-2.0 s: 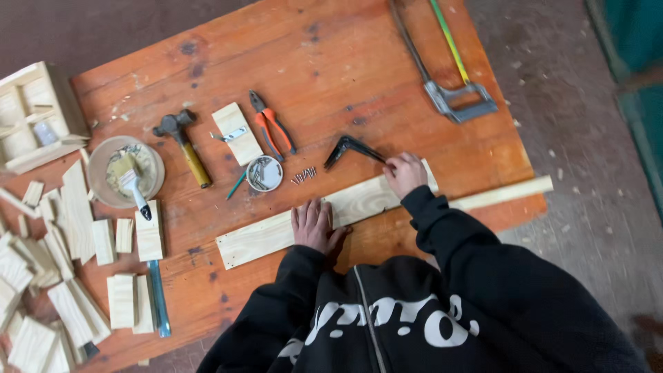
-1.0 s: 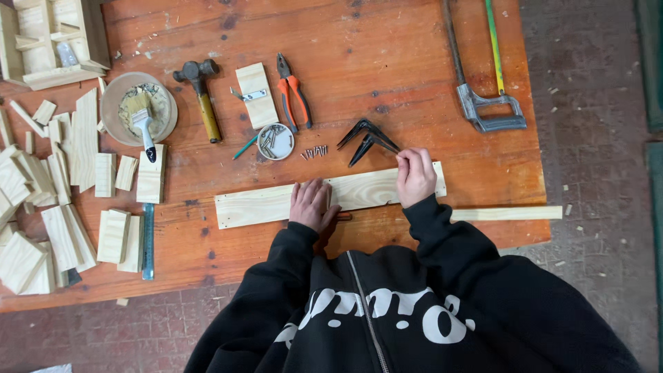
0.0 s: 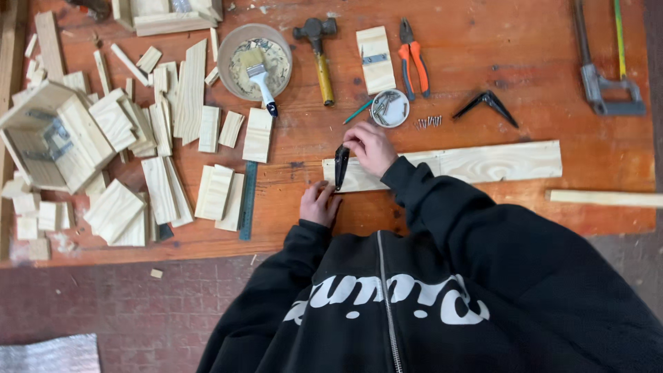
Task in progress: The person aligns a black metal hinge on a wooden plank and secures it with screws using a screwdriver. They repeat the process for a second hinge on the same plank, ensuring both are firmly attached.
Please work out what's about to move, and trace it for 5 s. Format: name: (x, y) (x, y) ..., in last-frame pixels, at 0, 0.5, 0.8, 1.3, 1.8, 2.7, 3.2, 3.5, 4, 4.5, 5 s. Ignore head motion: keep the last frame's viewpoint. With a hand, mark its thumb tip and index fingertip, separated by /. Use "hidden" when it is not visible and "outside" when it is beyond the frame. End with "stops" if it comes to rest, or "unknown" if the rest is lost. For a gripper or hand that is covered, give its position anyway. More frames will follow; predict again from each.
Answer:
black metal L-bracket: (342, 163) (343, 160) (340, 168) (335, 165) (386, 162) (435, 171) (438, 165) (442, 154) (440, 160) (452, 162) (415, 160)
long pale wooden plank: (442, 166) (442, 166) (442, 166) (442, 166) (446, 183) (455, 181) (458, 178) (468, 172) (469, 177) (505, 182) (517, 189)
left hand: (339, 194)/(333, 186) (342, 194)/(331, 187) (343, 196)/(333, 186) (335, 199)/(328, 186) (343, 181)/(329, 165) (346, 170)/(336, 165) (363, 181)/(339, 162) (366, 185)/(340, 166) (374, 190)/(343, 155) (393, 193)/(387, 151) (410, 196)/(407, 161)
right hand: (343, 141)/(345, 139) (350, 163)/(352, 156) (345, 160)/(348, 158) (342, 158)/(344, 156) (395, 154)/(397, 152) (446, 160)/(445, 158) (448, 158)/(448, 155) (453, 150)/(454, 147) (449, 158)/(448, 154) (459, 160)/(459, 158) (424, 159)/(424, 157)

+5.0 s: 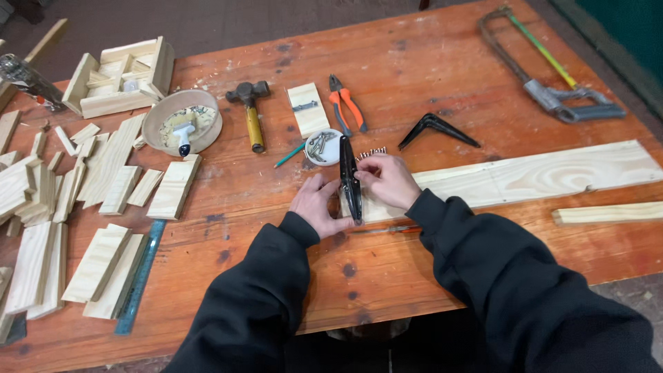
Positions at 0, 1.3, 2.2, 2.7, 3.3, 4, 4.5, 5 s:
small silver screw: hidden hidden hidden hidden hidden (357, 181) (349, 207) (351, 216)
left hand: (357, 227)/(340, 184) (354, 229)/(338, 171) (352, 228)/(336, 168) (351, 230)/(335, 172) (352, 230)/(334, 169) (354, 239)/(338, 175) stops
right hand: (358, 173)/(357, 171) (358, 178)/(355, 177) (358, 178)/(356, 178) (358, 178)/(354, 177) (366, 158)/(365, 155) (361, 180)/(360, 176) (355, 208)/(350, 207) (356, 213)/(351, 214)

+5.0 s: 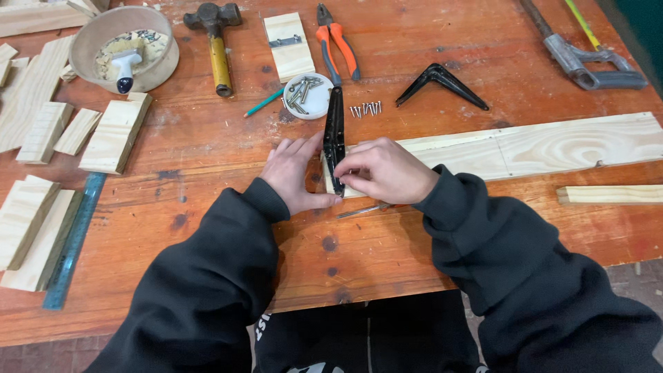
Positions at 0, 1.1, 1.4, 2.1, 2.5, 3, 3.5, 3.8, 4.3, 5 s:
orange-handled screwdriver: (380, 206) (380, 206) (380, 206) (380, 206) (380, 206) (380, 206) (375, 217) (374, 192) (364, 173) (348, 155)
small silver screw: (338, 180) (338, 195) (337, 191) (335, 194) (335, 194) (339, 191) (339, 191) (339, 191) (339, 191) (348, 193)
left hand: (338, 202)/(324, 131) (334, 204)/(323, 133) (333, 203)/(322, 134) (335, 204)/(321, 133) (335, 203)/(321, 133) (336, 201)/(318, 127) (333, 185)/(327, 155) (337, 203)/(335, 179) (340, 205)/(341, 176) (353, 200)/(349, 186)
right hand: (343, 178)/(338, 178) (338, 195)/(340, 197) (338, 195)/(343, 191) (339, 194)/(341, 190) (338, 194)/(341, 192) (336, 199)/(343, 183) (401, 216)/(399, 205) (393, 189)/(381, 183) (386, 170)/(383, 147) (355, 147)/(344, 127)

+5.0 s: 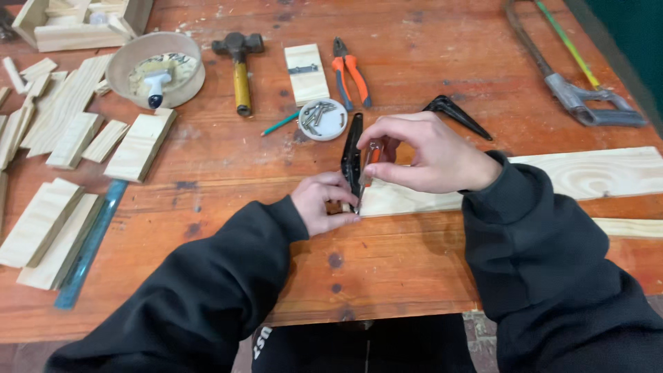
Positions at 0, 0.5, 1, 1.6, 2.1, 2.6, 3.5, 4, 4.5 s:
orange-handled screwdriver: (370, 168) (366, 176) (368, 173) (376, 177) (376, 175) (377, 187) (387, 179) (371, 237) (380, 234)
left hand: (361, 218)/(358, 204) (357, 213)/(355, 206) (357, 214)/(357, 209) (358, 216)/(357, 208) (358, 215)/(359, 209) (357, 215)/(357, 209) (357, 215)/(358, 206) (333, 173)/(327, 163) (359, 173)/(344, 141)
right hand: (367, 167)/(358, 147) (373, 166)/(352, 155) (356, 182)/(371, 166) (373, 185)/(374, 172) (360, 180)/(390, 173) (378, 194)/(386, 183) (377, 182)/(392, 172) (388, 234)/(392, 230) (390, 229)/(406, 209)

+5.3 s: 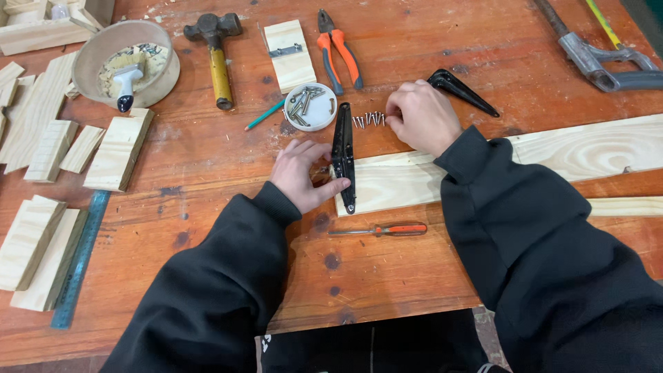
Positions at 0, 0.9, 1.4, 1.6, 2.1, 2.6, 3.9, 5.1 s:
orange-handled screwdriver: (380, 230) (380, 230) (380, 230) (380, 230) (380, 230) (380, 230) (375, 231) (358, 122)
small silver screw: (383, 119) (383, 125) (349, 154) (348, 156) (347, 159) stops
right hand: (392, 119)/(393, 116) (389, 128)/(389, 121) (358, 154)/(351, 154) (353, 156)/(348, 156) (355, 159)/(348, 160) (352, 162)/(355, 161) (403, 224)/(405, 227) (359, 116)/(352, 96)

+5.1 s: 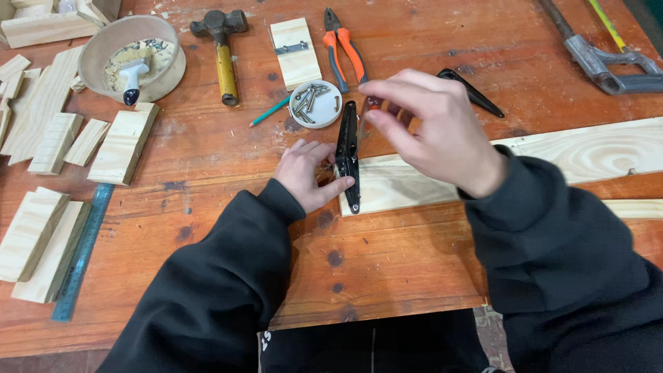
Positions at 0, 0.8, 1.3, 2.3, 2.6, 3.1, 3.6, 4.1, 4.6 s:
orange-handled screwdriver: (366, 118) (360, 118) (347, 123) (372, 176) (380, 223) stops
left hand: (352, 179)/(335, 162) (353, 178)/(333, 164) (351, 178)/(335, 158) (345, 177)/(336, 148) (345, 178)/(336, 151) (344, 179)/(334, 156) stops
right hand: (368, 112)/(361, 92) (353, 112)/(350, 87) (350, 124)/(333, 96) (376, 183)/(378, 173) (406, 219)/(404, 213) (401, 164)/(406, 158) (388, 118)/(390, 118) (383, 122)/(381, 122) (380, 126)/(383, 125)

